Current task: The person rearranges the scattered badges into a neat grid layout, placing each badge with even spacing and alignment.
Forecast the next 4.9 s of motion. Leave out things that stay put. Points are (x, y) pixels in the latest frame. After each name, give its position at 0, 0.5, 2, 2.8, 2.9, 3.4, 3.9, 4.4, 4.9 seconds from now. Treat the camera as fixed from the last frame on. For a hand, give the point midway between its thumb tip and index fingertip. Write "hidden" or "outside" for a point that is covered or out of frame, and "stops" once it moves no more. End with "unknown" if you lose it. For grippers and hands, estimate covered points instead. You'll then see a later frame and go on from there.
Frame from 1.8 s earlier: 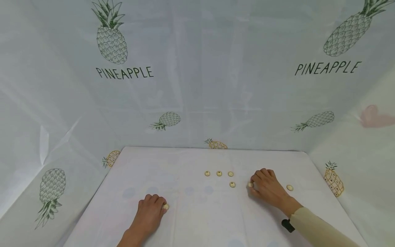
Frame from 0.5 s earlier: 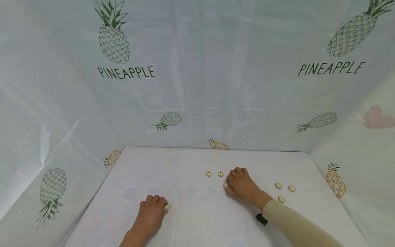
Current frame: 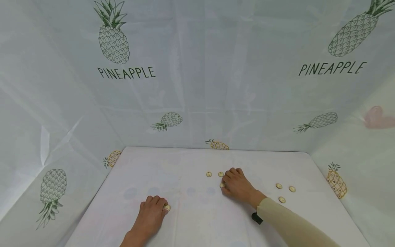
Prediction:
right hand: (226, 187) (225, 187) (252, 185) (287, 199) (288, 201) (286, 203) (283, 201) stops

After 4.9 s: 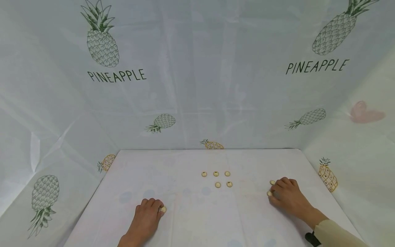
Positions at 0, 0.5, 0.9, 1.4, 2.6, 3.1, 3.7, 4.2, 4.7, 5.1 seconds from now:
small round gold badge: (270, 193) (264, 189) (253, 187) (238, 185) (206, 184) stops
right hand: (275, 197) (271, 191) (258, 189) (241, 187) (210, 186) (209, 186) (207, 186) (207, 186) (213, 181) (238, 175)

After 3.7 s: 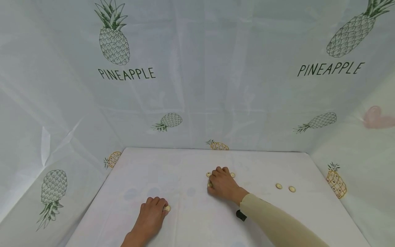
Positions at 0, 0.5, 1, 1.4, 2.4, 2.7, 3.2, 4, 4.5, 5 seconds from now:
small round gold badge: (279, 186) (279, 186) (279, 186) (279, 186) (279, 186) (279, 186) (278, 186) (271, 184) (262, 187) (251, 191)
right hand: (212, 187) (212, 187) (218, 183) (244, 177) (285, 188) (285, 189) (283, 190) (277, 187) (268, 189) (256, 193)

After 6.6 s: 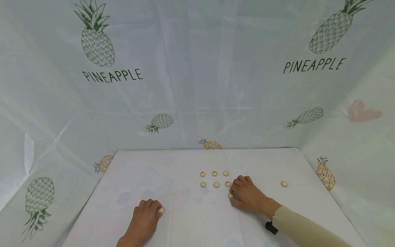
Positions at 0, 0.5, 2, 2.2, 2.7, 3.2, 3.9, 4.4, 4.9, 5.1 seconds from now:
small round gold badge: (284, 184) (284, 184) (284, 184) (284, 184) (275, 184) (275, 185) (275, 185) (268, 183) (256, 184) (251, 186)
right hand: (234, 199) (233, 199) (290, 187) (291, 188) (280, 188) (281, 190) (279, 189) (274, 185) (261, 188) (256, 189)

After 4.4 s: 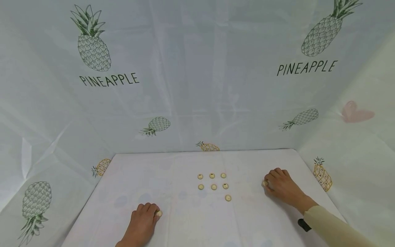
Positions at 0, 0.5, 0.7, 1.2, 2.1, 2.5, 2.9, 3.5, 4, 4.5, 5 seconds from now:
small round gold badge: (265, 183) (253, 185) (248, 187) (239, 189) (229, 194) (223, 196) (218, 198) stops
right hand: (270, 186) (257, 189) (253, 190) (243, 192) (232, 197) (227, 199) (221, 200) (218, 201) stops

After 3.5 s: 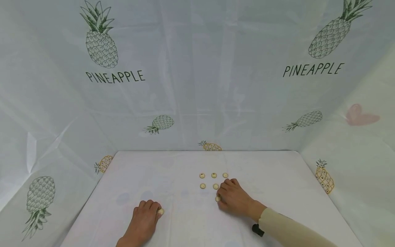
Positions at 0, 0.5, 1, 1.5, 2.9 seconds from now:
small round gold badge: (160, 211) (161, 212) (162, 211) (162, 207) (205, 199)
left hand: (160, 218) (160, 217) (161, 217) (162, 212) (205, 203)

